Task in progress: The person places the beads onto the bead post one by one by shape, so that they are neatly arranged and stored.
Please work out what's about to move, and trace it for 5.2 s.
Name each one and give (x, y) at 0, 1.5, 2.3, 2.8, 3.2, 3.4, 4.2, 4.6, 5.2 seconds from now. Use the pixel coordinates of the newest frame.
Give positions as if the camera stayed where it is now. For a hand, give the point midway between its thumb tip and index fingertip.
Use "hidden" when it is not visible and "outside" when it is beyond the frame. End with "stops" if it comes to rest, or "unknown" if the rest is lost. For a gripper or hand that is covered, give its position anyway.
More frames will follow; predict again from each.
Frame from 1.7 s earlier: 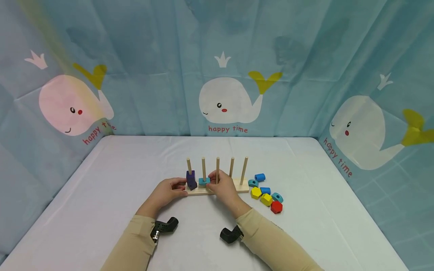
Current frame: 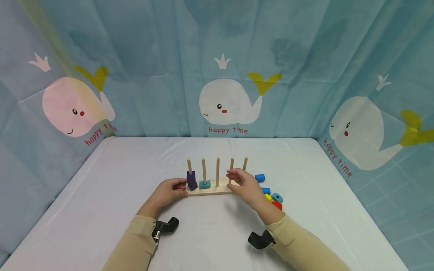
teal half-round wooden bead: (277, 197) (276, 196) (277, 196) (276, 179) (268, 162) (259, 157) (223, 152) (211, 152) (204, 155)
right hand: (222, 179) (270, 198) (273, 198) (271, 178) (264, 160) (255, 154) (220, 153) (208, 153) (201, 156)

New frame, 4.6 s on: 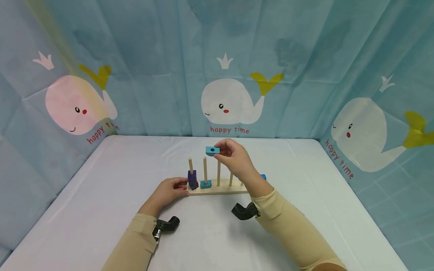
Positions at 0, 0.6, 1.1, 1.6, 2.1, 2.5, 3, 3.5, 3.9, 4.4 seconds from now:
teal half-round wooden bead: (212, 151) (205, 155) (204, 161) (205, 169) (206, 179) stops
right hand: (210, 153) (202, 155) (203, 159) (203, 170) (203, 178) (204, 180) (207, 177) (216, 178) (236, 179) (250, 179)

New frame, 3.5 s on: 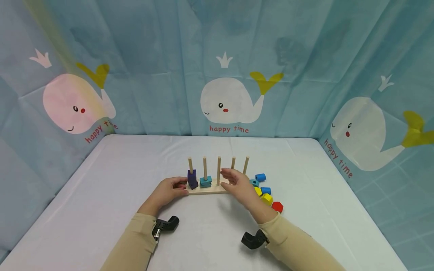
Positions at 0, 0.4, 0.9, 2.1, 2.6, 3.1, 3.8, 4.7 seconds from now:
teal half-round wooden bead: (255, 182) (255, 182) (255, 182) (254, 180) (258, 163) (252, 145) (213, 150) (204, 158)
right hand: (216, 178) (236, 179) (249, 178) (253, 180) (252, 162) (249, 145) (211, 150) (203, 158)

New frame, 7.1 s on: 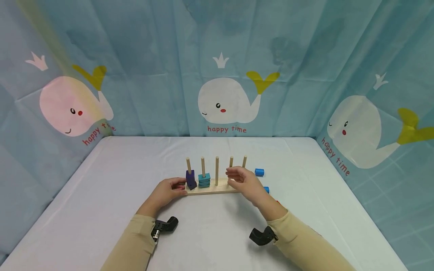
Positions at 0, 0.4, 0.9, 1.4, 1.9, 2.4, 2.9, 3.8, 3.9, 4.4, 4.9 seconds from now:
red hexagonal bead: (276, 206) (276, 206) (276, 206) (275, 206) (275, 208) (276, 205) (272, 184) (231, 153) (227, 152) (219, 153) (218, 154)
right hand: (222, 177) (249, 181) (270, 197) (272, 208) (271, 210) (274, 207) (269, 186) (229, 153) (224, 152) (216, 151) (215, 153)

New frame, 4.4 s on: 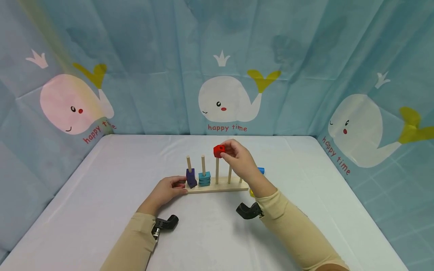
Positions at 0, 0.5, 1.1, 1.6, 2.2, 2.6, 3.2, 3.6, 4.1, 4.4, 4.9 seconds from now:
red hexagonal bead: (219, 151) (218, 153) (217, 164) (217, 173) (217, 179) stops
right hand: (216, 150) (215, 152) (217, 159) (215, 173) (215, 180) (216, 179) (220, 173) (230, 175) (257, 181) (265, 189) (262, 199)

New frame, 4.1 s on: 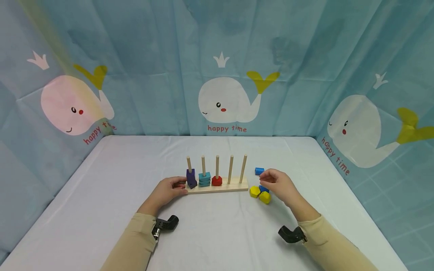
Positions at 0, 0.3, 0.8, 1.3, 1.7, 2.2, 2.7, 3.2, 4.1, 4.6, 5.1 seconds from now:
yellow hexagonal bead: (264, 197) (264, 197) (265, 197) (268, 190) (268, 181) (255, 162) (234, 154) (219, 151) (217, 160) (217, 169) (217, 175)
right hand: (257, 182) (264, 190) (262, 199) (264, 193) (263, 183) (251, 164) (229, 156) (215, 153) (215, 158) (215, 169) (215, 176)

